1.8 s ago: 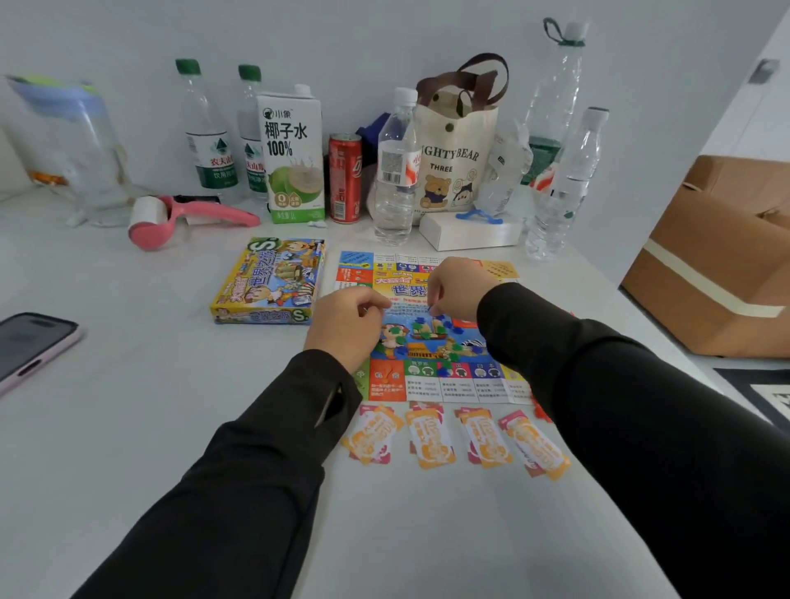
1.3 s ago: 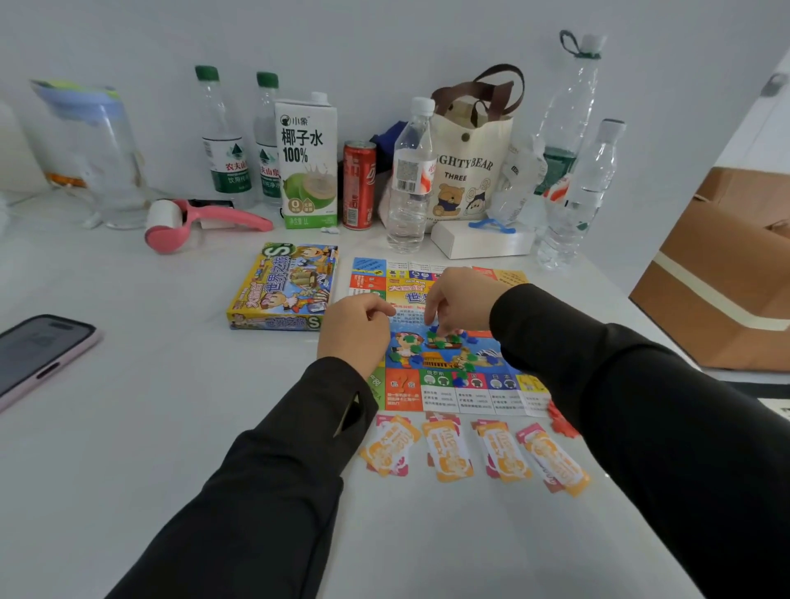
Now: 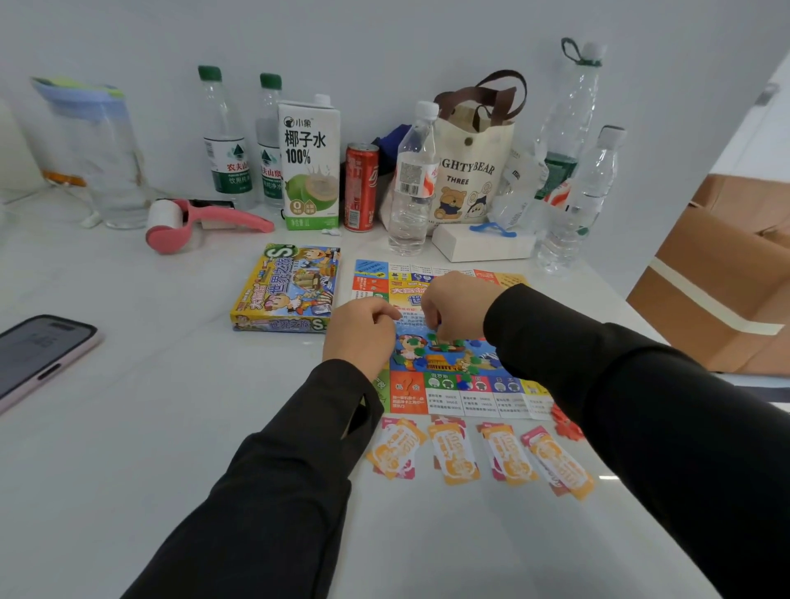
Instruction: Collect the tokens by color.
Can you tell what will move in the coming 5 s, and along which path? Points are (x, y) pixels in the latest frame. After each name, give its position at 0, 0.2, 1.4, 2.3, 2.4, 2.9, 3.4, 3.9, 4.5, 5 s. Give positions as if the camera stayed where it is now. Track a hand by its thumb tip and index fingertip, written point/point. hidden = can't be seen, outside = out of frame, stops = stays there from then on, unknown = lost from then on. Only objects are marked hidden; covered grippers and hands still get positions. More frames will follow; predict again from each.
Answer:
blue tokens: (442, 354) (442, 354) (390, 335) (402, 340) stops
left hand: (376, 309)/(397, 312) (375, 309)/(399, 311) (395, 308)/(423, 308) (405, 312)/(435, 313) (404, 312)/(434, 313) (414, 313)/(440, 313) (413, 317)/(438, 316) stops
right hand: (434, 325)/(431, 322) (435, 323)/(431, 323) (460, 335)/(451, 325) (440, 299)/(429, 295) (462, 315)/(456, 313) (471, 338)/(474, 336) (479, 329)/(473, 328) (477, 341)/(471, 334) (474, 342)/(477, 335) (447, 290)/(438, 289)

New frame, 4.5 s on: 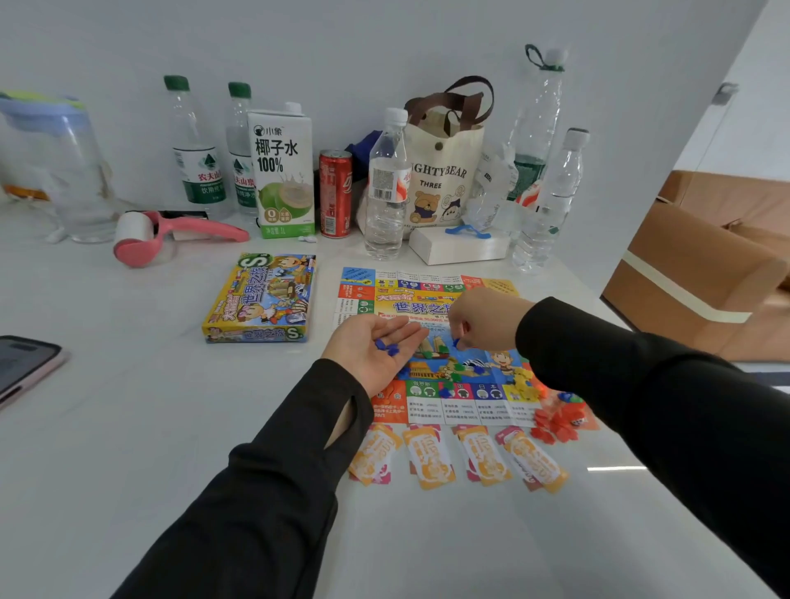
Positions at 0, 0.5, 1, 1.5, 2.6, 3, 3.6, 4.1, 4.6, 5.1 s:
blue tokens: (388, 347) (383, 345) (384, 347) (385, 347) (358, 332) (382, 352) (369, 356) (362, 355) (337, 353) (336, 353)
left hand: (393, 323)/(416, 321) (392, 325)/(413, 318) (391, 324)/(413, 319) (390, 323)/(413, 321) (361, 308)/(386, 297) (389, 328)/(408, 320) (375, 329)/(400, 318) (371, 328)/(394, 318) (341, 327)/(367, 317) (341, 326)/(368, 316)
right hand: (450, 344)/(453, 337) (419, 294)/(412, 293) (452, 342)/(455, 338) (455, 330)/(465, 336) (436, 400)/(441, 395) (400, 316)/(395, 321) (471, 369)/(478, 353) (381, 311)/(377, 313) (390, 365)/(403, 355) (398, 364)/(415, 358)

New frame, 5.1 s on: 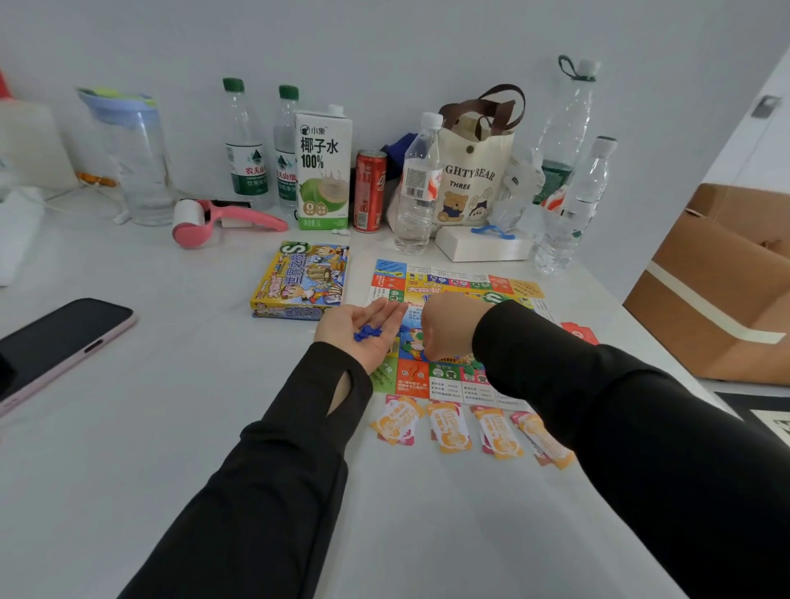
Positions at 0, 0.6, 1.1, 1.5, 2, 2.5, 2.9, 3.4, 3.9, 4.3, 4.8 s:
blue tokens: (368, 332) (369, 332) (371, 332) (369, 329) (375, 333) (372, 342) (427, 332) (494, 340) (531, 323) (532, 318) (560, 332)
left hand: (373, 308)/(398, 301) (374, 309)/(398, 301) (378, 312)/(399, 304) (379, 310)/(397, 298) (381, 310)/(405, 299) (378, 317)/(401, 308) (434, 307)/(460, 299) (499, 316)/(516, 309) (540, 304)/(558, 302) (543, 300)/(567, 295) (573, 308)/(603, 325)
right hand: (423, 347)/(439, 341) (421, 346)/(430, 348) (420, 355)/(427, 350) (417, 280)/(420, 290) (481, 316)/(487, 332) (474, 316)/(473, 317) (491, 295)/(497, 308) (562, 292)/(555, 304) (604, 276)/(587, 289) (595, 282)/(584, 293) (603, 296)/(591, 306)

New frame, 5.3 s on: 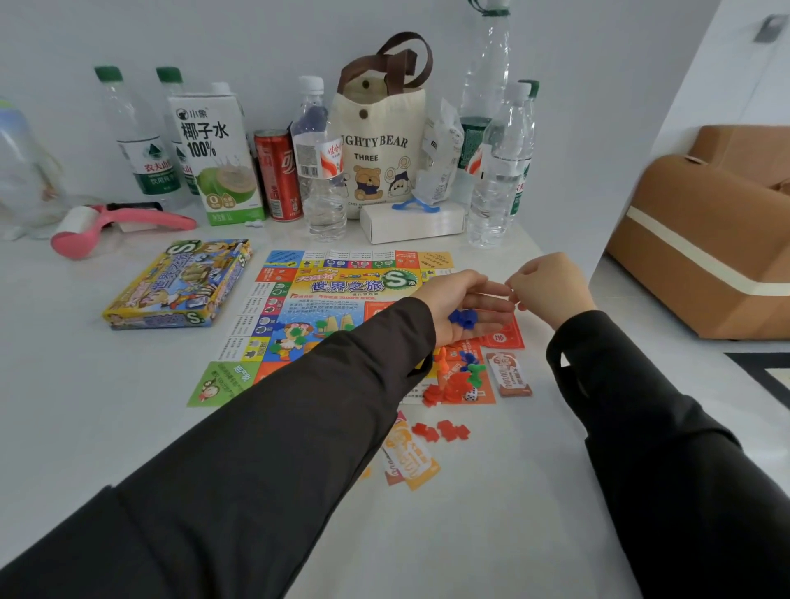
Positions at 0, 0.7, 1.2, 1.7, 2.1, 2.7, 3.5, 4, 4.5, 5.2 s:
blue tokens: (464, 319) (462, 355) stops
green tokens: (300, 335) (300, 335) (300, 335) (300, 335) (303, 361) (325, 349) (339, 355) (348, 364) (369, 366) (371, 367)
left hand: (481, 282)/(508, 297) (483, 284)/(506, 294) (412, 247)/(434, 254) (247, 311)/(280, 307) (235, 321)/(269, 310) (239, 319)/(271, 306) (242, 314)/(273, 305) (251, 320)/(281, 311) stops
right hand: (519, 278)/(512, 290) (522, 278)/(519, 288) (489, 251)/(480, 263) (342, 311)/(301, 296) (347, 349)/(285, 330) (381, 335)/(315, 320) (362, 344)/(330, 327) (349, 380)/(342, 370) (376, 350)/(360, 355) (349, 341)/(323, 352)

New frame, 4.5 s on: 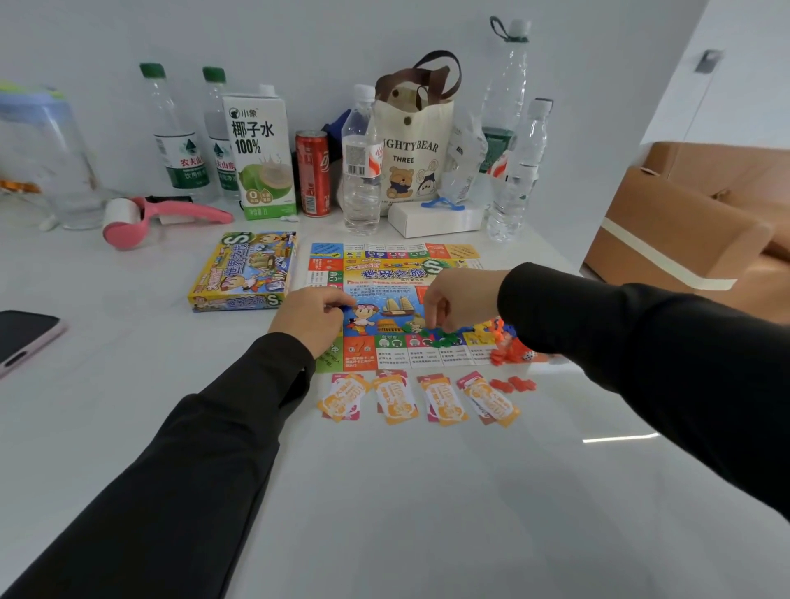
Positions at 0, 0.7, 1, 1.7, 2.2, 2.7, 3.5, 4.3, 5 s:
left hand: (329, 300)/(351, 295) (327, 301)/(350, 296) (328, 299)/(351, 295) (331, 301)/(355, 300) (426, 323)/(440, 323) (472, 354)/(500, 338) (476, 357)/(509, 352) (515, 317)/(525, 313) (513, 311)/(508, 321)
right hand: (443, 324)/(428, 330) (423, 317)/(397, 327) (444, 308)/(416, 322) (453, 335)/(445, 327) (501, 353)/(501, 337) (514, 324)/(515, 312) (508, 319)/(518, 317) (541, 286)/(541, 292) (545, 305)/(550, 311)

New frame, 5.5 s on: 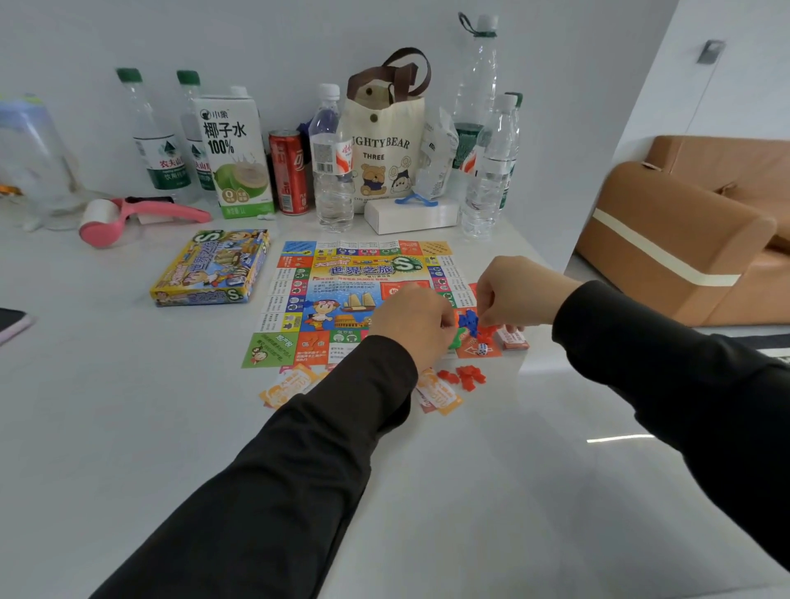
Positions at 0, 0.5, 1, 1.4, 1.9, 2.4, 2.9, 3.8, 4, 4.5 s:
red tokens: (464, 377) (464, 377) (461, 380) (483, 382) (491, 376) (491, 371) stops
left hand: (453, 316)/(451, 324) (437, 316)/(440, 323) (417, 330)/(422, 339) (424, 336)/(428, 345) (436, 334)/(436, 342) (469, 370)/(473, 379) (437, 338)/(459, 343) (340, 317)/(349, 330) (341, 317)/(350, 328) (346, 317)/(349, 323)
right hand: (480, 320)/(486, 320) (479, 301)/(478, 306) (442, 370)/(431, 368) (471, 359)/(459, 363) (478, 364)/(463, 363) (491, 372)/(497, 360) (479, 373)/(482, 362) (438, 329)/(383, 331) (454, 331)/(398, 337) (444, 335)/(381, 342)

